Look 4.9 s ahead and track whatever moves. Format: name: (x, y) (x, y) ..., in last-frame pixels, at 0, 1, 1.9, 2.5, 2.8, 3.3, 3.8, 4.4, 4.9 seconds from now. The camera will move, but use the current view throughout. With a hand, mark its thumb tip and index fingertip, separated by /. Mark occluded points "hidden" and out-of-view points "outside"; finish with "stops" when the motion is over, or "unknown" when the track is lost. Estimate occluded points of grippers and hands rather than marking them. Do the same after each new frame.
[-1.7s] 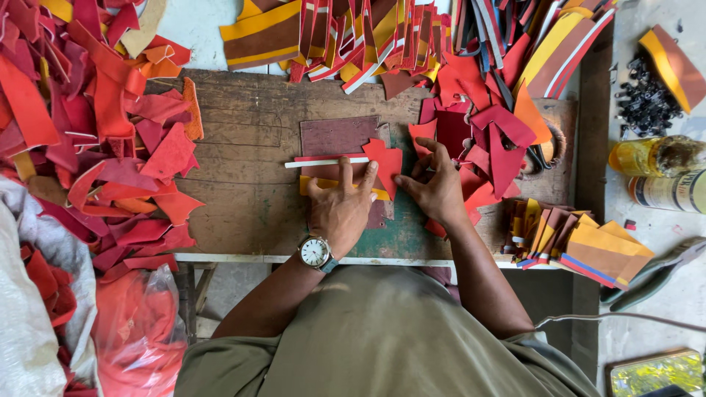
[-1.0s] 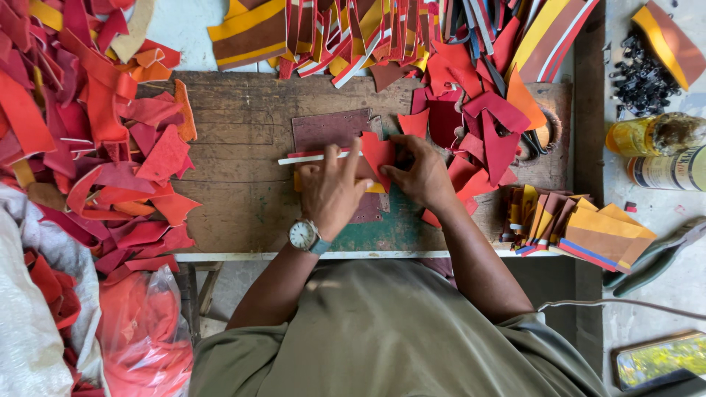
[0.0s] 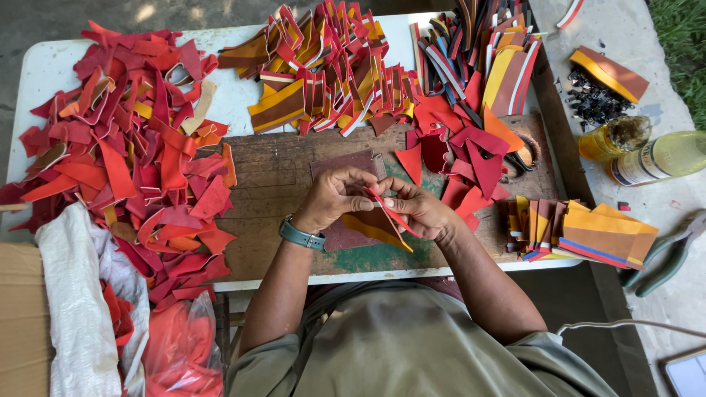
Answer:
striped brown, yellow and white leather panel: (377, 224) (290, 142) (290, 84) (282, 92) stops
bright red leather scrap: (395, 216) (297, 133) hidden hidden hidden hidden hidden hidden hidden
striped brown, yellow and white leather panel: (511, 79) (511, 79) (511, 79) (511, 79) (500, 68) (477, 47) (356, 205) stops
left hand: (369, 204)/(373, 181) (287, 136)/(284, 125) (291, 84)/(279, 50) (349, 221)/(327, 183) (349, 228)/(330, 193) (320, 196)/(306, 172) (318, 196)/(311, 183) (315, 197)/(305, 187) (297, 188)/(291, 179)
right hand: (388, 201)/(382, 193) (371, 210)/(368, 190) (388, 208)/(382, 197) (472, 94)/(497, 76) (485, 104)/(514, 92) (494, 76)/(508, 65) (384, 227)/(387, 198) (384, 229)/(377, 208) (399, 250)/(392, 234)

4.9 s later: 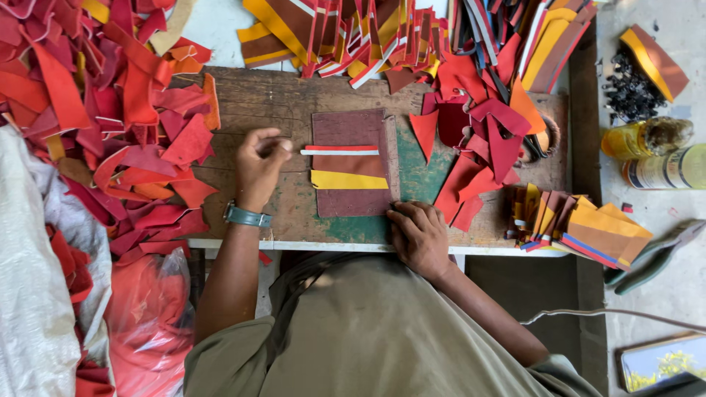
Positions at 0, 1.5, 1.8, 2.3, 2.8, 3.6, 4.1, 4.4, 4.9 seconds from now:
pointed crimson leather scrap: (502, 152) (502, 152) (502, 152) (494, 148) (484, 134) (386, 160) (389, 159) (393, 159) (388, 184)
left hand: (287, 143)/(279, 130) (300, 148)/(294, 139) (303, 149)/(298, 137) (304, 158)/(289, 137) (294, 150)/(280, 134) (297, 153)/(287, 141) (375, 203)/(373, 177) (381, 200)/(380, 171) (386, 175)/(382, 169)
right hand: (395, 227)/(391, 210) (413, 230)/(407, 219) (508, 162)/(540, 131) (503, 165)/(515, 146) (498, 153)/(509, 145) (402, 159)/(405, 148) (406, 156)/(409, 147) (408, 158)/(412, 148) (405, 193)/(408, 180)

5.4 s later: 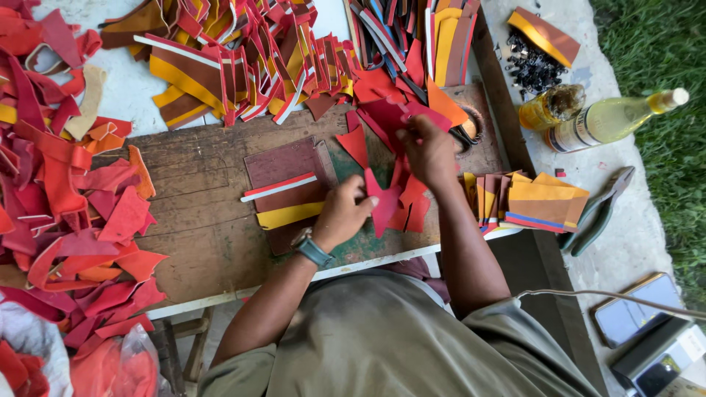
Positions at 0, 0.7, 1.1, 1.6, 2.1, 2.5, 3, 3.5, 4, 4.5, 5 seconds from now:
striped brown, yellow and white leather panel: (287, 200) (297, 196) (264, 200) (256, 205) (255, 205) (257, 205) (258, 204) (257, 203) (266, 196) (266, 198) (261, 199)
wide dark red leather scrap: (388, 121) (459, 103) (334, 179) (335, 188) (337, 188) (336, 190) (371, 164) (333, 184) (364, 184) stops
dusty red leather strip: (421, 154) (421, 154) (421, 154) (421, 154) (421, 154) (421, 154) (421, 154) (421, 154) (421, 154) (424, 133) (453, 139)
left hand: (376, 196)/(370, 186) (282, 185)/(274, 177) (308, 211)/(307, 195) (308, 211)/(314, 185) (314, 212)/(311, 187) (312, 215)/(313, 188) (313, 212)/(312, 187) (312, 211)/(314, 186) (312, 210)/(311, 181) (312, 210)/(311, 183) (312, 206)/(305, 181)
right hand: (396, 130)/(403, 121) (462, 116)/(475, 110) (340, 186)/(347, 167) (335, 200)/(341, 165) (341, 189)/(350, 174) (339, 187)/(344, 170) (385, 151)/(382, 134) (343, 173)/(344, 163) (371, 185)/(376, 161) (429, 135)/(431, 121) (369, 136)/(383, 123)

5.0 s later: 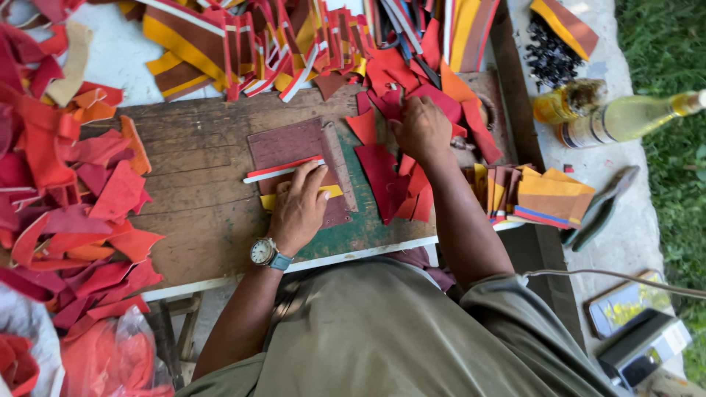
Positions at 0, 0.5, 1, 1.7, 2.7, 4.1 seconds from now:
striped brown, yellow and white leather panel: (285, 183) (281, 185) (278, 185) (279, 187) (287, 192) (306, 194)
tapered crimson leather scrap: (390, 106) (396, 126) (341, 173) (340, 177) (333, 178) (338, 184)
left hand: (328, 193)/(323, 165) (327, 196)/(322, 170) (323, 198)/(328, 172) (324, 200)/(329, 176) (280, 238)/(246, 165) (310, 204)/(315, 188)
right hand: (391, 124)/(407, 111) (401, 141)/(405, 138) (352, 177)/(352, 164) (352, 165)/(358, 133) (340, 191)/(341, 147) (367, 213)/(365, 195)

